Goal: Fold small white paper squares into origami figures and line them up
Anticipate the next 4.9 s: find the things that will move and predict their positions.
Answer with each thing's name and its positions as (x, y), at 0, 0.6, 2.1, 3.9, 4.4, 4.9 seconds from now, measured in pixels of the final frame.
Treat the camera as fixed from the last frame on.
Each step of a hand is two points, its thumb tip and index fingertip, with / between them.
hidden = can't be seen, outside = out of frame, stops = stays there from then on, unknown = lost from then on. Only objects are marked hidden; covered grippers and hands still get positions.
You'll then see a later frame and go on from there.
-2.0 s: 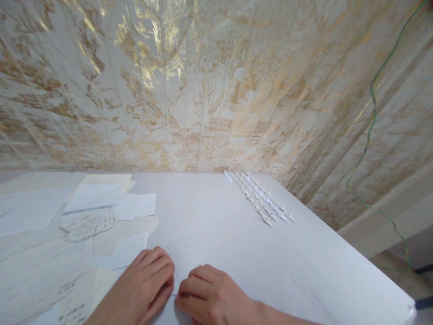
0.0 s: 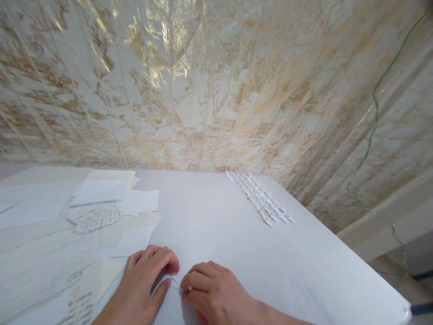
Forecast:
small folded white paper square: (174, 284) (174, 269) (172, 253) (170, 259) (169, 259) (170, 252)
right hand: (189, 303)/(185, 304) (178, 273)/(175, 267) (178, 256)/(172, 256) (172, 258)/(177, 257) (169, 258)/(174, 262) (174, 251)/(168, 241)

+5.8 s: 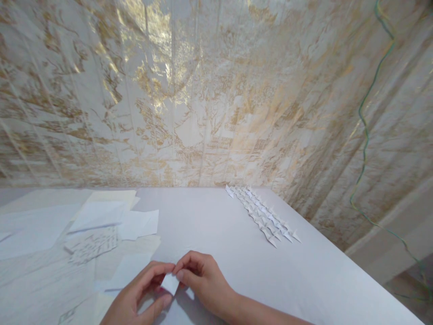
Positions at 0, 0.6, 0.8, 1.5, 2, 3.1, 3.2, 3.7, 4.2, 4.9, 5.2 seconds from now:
small folded white paper square: (170, 283) (166, 287) (168, 295) (173, 291) (173, 293) (170, 291) (170, 286) (171, 272) stops
left hand: (167, 292)/(172, 273) (165, 291)/(170, 276) (161, 291)/(168, 289) (175, 281)/(172, 292) (175, 279)/(172, 295) (172, 278)/(171, 289) (172, 275)/(171, 274) (179, 274)/(182, 276) (181, 276)/(182, 272) (174, 267)/(178, 276) (174, 266)/(177, 279)
right hand: (173, 276)/(174, 278) (174, 280)/(170, 281) (177, 287)/(167, 291) (179, 289)/(177, 288) (175, 291)/(177, 285) (172, 285)/(178, 283) (175, 280)/(178, 278) (173, 275)/(169, 266) (181, 269)/(168, 277) (177, 266)/(174, 271) (175, 268)/(173, 271)

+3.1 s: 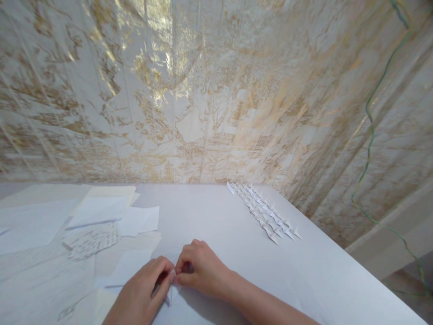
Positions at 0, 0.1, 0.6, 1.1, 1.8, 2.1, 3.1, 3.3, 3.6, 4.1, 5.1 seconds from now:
small folded white paper square: (170, 287) (171, 283) (172, 268) (171, 270) (169, 269) (168, 269) (171, 270) (170, 271) (168, 274) (169, 274) (180, 292)
left hand: (173, 274)/(171, 286) (173, 272)/(171, 270) (180, 271)/(183, 272) (182, 273)/(183, 269) (175, 264)/(179, 272) (175, 263)/(178, 275) (174, 265)/(174, 274) (174, 265)/(176, 273) (180, 263)/(180, 274) (181, 268)/(183, 268) (172, 291)/(182, 289)
right hand: (173, 281)/(179, 279) (176, 276)/(179, 274) (174, 272)/(170, 262) (182, 266)/(169, 274) (178, 262)/(175, 268) (176, 265)/(174, 268) (173, 250)/(183, 261) (174, 253)/(181, 264) (173, 253)/(182, 266) (167, 260)/(180, 264) (187, 257)/(185, 254)

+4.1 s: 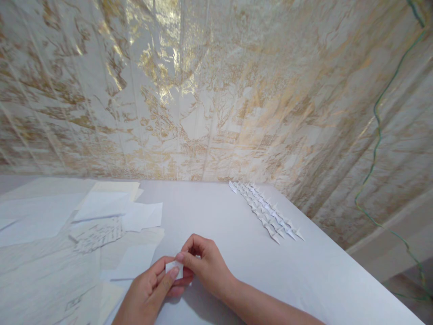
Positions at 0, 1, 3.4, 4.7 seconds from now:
small folded white paper square: (174, 269) (183, 287) stops
left hand: (186, 263)/(187, 265) (176, 286)/(186, 284) (169, 289)/(177, 294) (178, 277)/(181, 285)
right hand: (173, 255)/(184, 260) (190, 254)/(188, 251) (181, 286)/(186, 289) (184, 285)/(177, 285)

